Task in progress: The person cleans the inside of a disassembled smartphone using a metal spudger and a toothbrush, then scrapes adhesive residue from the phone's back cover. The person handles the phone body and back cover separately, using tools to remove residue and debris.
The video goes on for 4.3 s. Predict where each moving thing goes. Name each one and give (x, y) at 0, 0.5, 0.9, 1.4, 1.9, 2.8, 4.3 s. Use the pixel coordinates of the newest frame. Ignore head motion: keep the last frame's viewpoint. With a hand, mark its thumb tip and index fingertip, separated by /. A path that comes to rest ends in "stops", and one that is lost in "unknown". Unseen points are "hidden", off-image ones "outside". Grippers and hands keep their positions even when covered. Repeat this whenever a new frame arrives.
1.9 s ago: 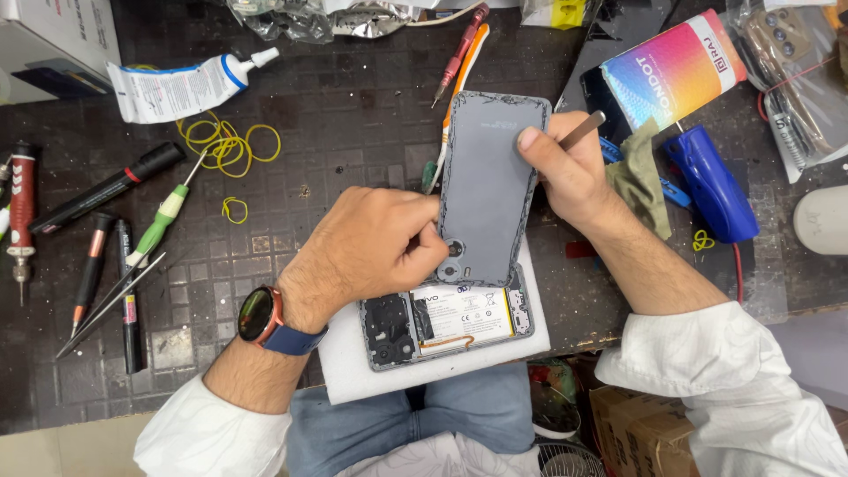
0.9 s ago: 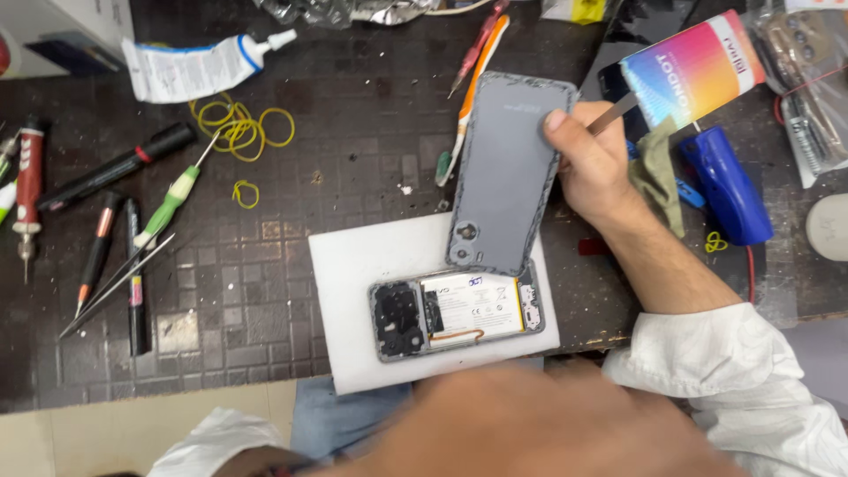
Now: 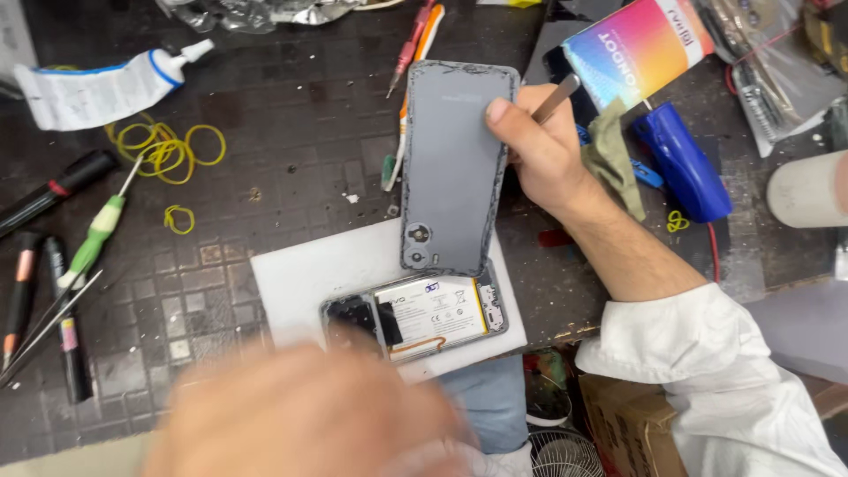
grey phone back cover: (454, 168) (451, 210) (456, 216) (518, 255) (537, 244) (541, 257) (503, 199)
silver metal tweezers: (553, 101) (535, 133) (536, 120) (516, 153) (528, 135) (522, 150) (512, 116)
left hand: (401, 318)/(383, 266) (397, 132)/(388, 149) (391, 156)/(384, 171) (425, 223)/(400, 243) (427, 243)/(407, 263) (442, 236)/(413, 263) (405, 172)/(415, 153)
right hand: (500, 110)/(493, 146) (480, 155)/(466, 168) (489, 151)/(469, 165) (482, 198)/(495, 207) (488, 197)/(526, 196) (486, 207)/(508, 212) (538, 134)/(476, 165)

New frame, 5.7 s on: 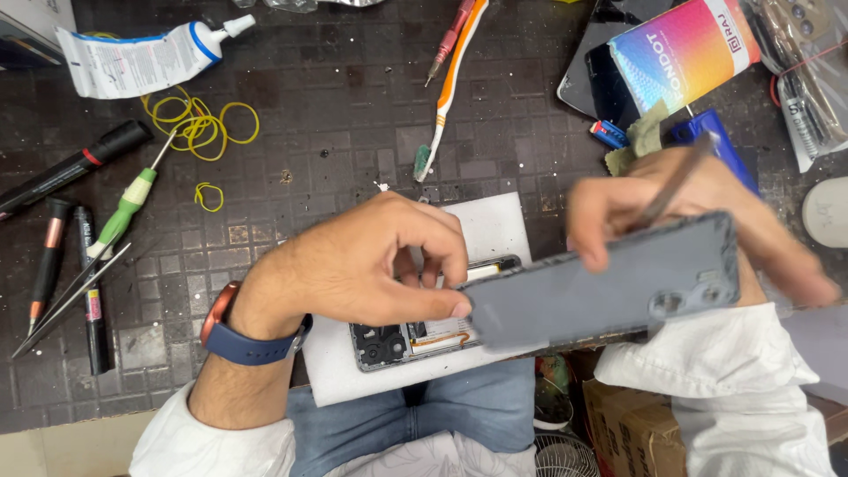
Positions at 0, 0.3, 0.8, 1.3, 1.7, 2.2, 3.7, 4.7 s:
grey phone back cover: (600, 282) (568, 257) (560, 242) (545, 239) (535, 223) (542, 222) (556, 252) (560, 249)
silver metal tweezers: (672, 186) (571, 176) (559, 177) (561, 167) (559, 152) (559, 150) (584, 177) (591, 179)
left hand: (465, 313)/(449, 298) (455, 292)/(440, 284) (441, 246)/(428, 256) (427, 220)/(438, 221) (418, 193)/(435, 223) (438, 236)/(423, 242) (411, 227)/(403, 224) (473, 269)/(471, 253)
right hand: (834, 296)/(611, 253) (666, 235)/(529, 222) (662, 208)/(538, 210) (619, 218)/(539, 196) (608, 210)/(547, 200) (601, 205)/(542, 188) (614, 232)/(562, 235) (624, 227)/(563, 233)

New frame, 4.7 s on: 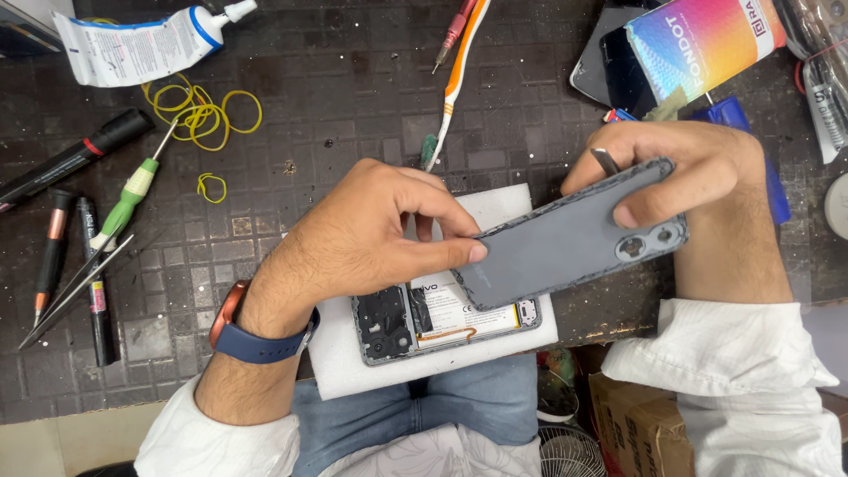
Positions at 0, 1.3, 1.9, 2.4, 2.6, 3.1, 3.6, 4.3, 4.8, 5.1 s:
grey phone back cover: (570, 236) (584, 164) (595, 156) (594, 161) (592, 167) (579, 178) (577, 172) (580, 171) (573, 179) (571, 175)
silver metal tweezers: (606, 162) (517, 85) (529, 71) (525, 80) (513, 90) (502, 103) (502, 99) (498, 101) (492, 113) (494, 110)
left hand: (478, 256)/(476, 240) (487, 241)/(477, 250) (487, 231)/(493, 232) (488, 238)/(488, 242) (493, 247)/(484, 253) (484, 250)/(476, 254) (482, 250)/(471, 256) (488, 251)/(477, 260) (481, 253)/(455, 266) (477, 253)/(452, 266)
right hand: (639, 214)/(573, 218) (601, 184)/(549, 147) (612, 177)/(560, 136) (613, 184)/(564, 144) (609, 191)/(563, 151) (594, 196)/(552, 171) (593, 193)/(549, 157) (599, 194)/(554, 159) (591, 198)/(553, 165) (593, 197)/(553, 165)

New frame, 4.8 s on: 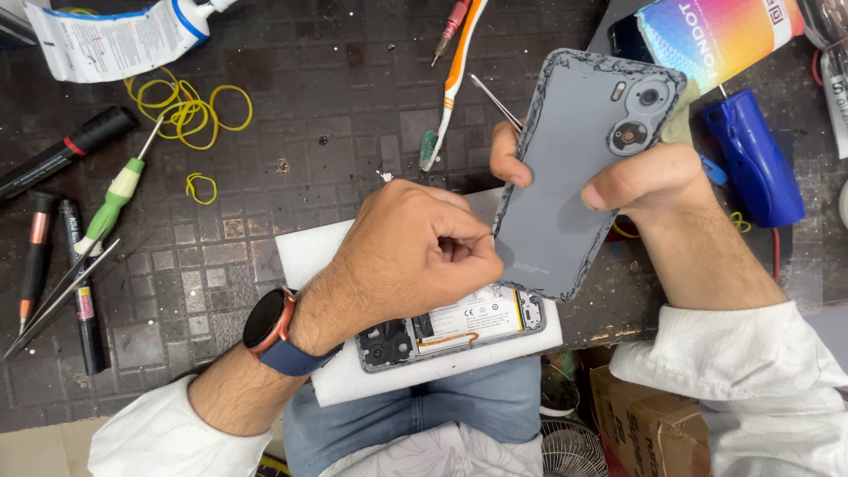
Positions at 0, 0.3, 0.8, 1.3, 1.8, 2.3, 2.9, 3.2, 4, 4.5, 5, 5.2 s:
grey phone back cover: (583, 175) (581, 170) (603, 146) (587, 183) (514, 239) (489, 253) (491, 258) (495, 256) (498, 257) (496, 256) stops
silver metal tweezers: (498, 103) (499, 100) (528, 69) (559, 50) hidden hidden (595, 337) (557, 339) (547, 338) (540, 340) (524, 359) (522, 361)
left hand: (485, 251)/(457, 265) (480, 251)/(455, 265) (492, 236)/(492, 234) (505, 258)/(497, 253) (453, 312)/(449, 290) (443, 316)/(435, 269) (443, 340)/(458, 285) (445, 340)/(461, 286) (453, 336)/(455, 294) (452, 334)/(454, 290) stops
right hand: (601, 195)/(562, 161) (603, 194)/(562, 160) (621, 179)/(562, 131) (684, 68)/(632, 89) outside/(704, 71) (730, 14)/(686, 63) (542, 325)/(575, 318) (505, 330)/(532, 328) (495, 323)/(526, 326) (487, 325)/(514, 329) (476, 348)/(507, 337) (497, 365)/(506, 340)

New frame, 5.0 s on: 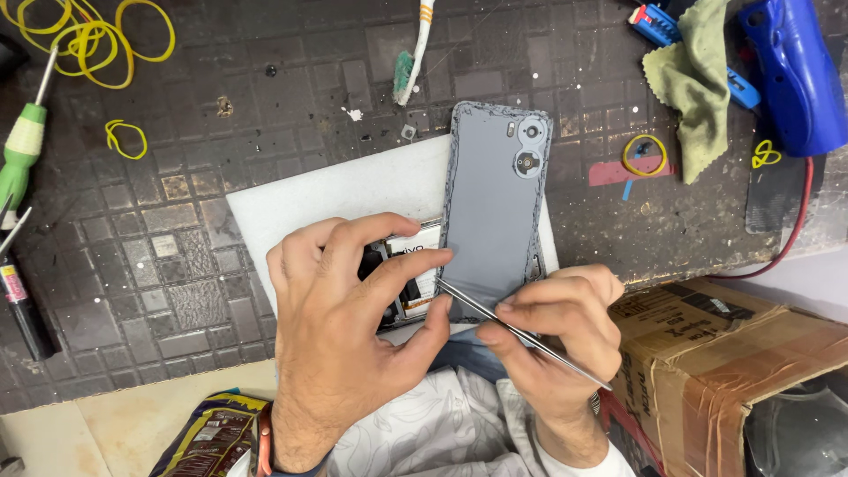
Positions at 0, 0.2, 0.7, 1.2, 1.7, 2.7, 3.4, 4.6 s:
silver metal tweezers: (525, 335) (522, 338) (512, 309) (512, 313) (523, 306) (526, 299) (520, 283) (523, 290)
right hand: (470, 323)/(506, 310) (494, 342)/(504, 313) (492, 322)/(529, 306) (502, 318)/(513, 292) (511, 310)/(531, 295) (514, 302)/(535, 280) (519, 297)/(541, 282) (518, 296)/(547, 287)

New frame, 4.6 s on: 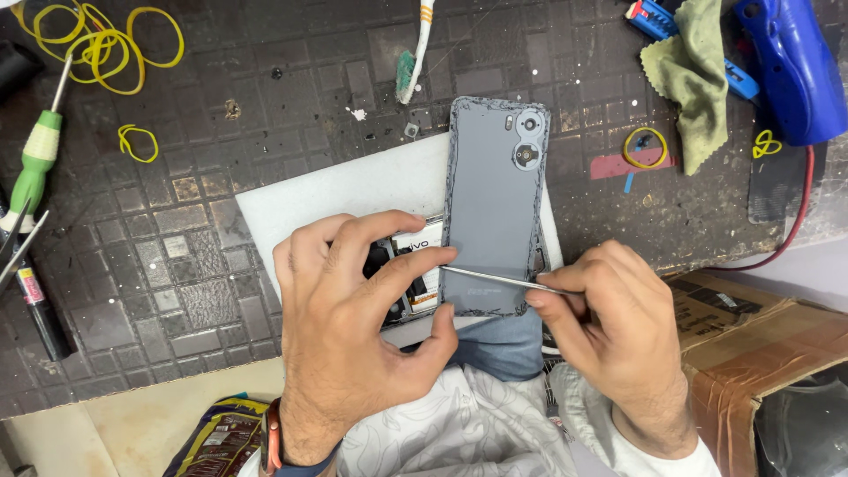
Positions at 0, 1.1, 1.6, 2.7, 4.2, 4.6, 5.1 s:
silver metal tweezers: (530, 285) (531, 290) (532, 289) (527, 287) (532, 273) stops
left hand: (442, 313)/(445, 259) (444, 316)/(448, 261) (444, 317)/(449, 262) (445, 316)/(440, 246) (445, 315)/(448, 241) stops
right hand: (525, 291)/(554, 281) (517, 299)/(545, 277) (520, 293)/(543, 272) (519, 299)/(539, 278) (527, 282)/(552, 267) (529, 275)/(553, 262) (533, 271)/(552, 259)

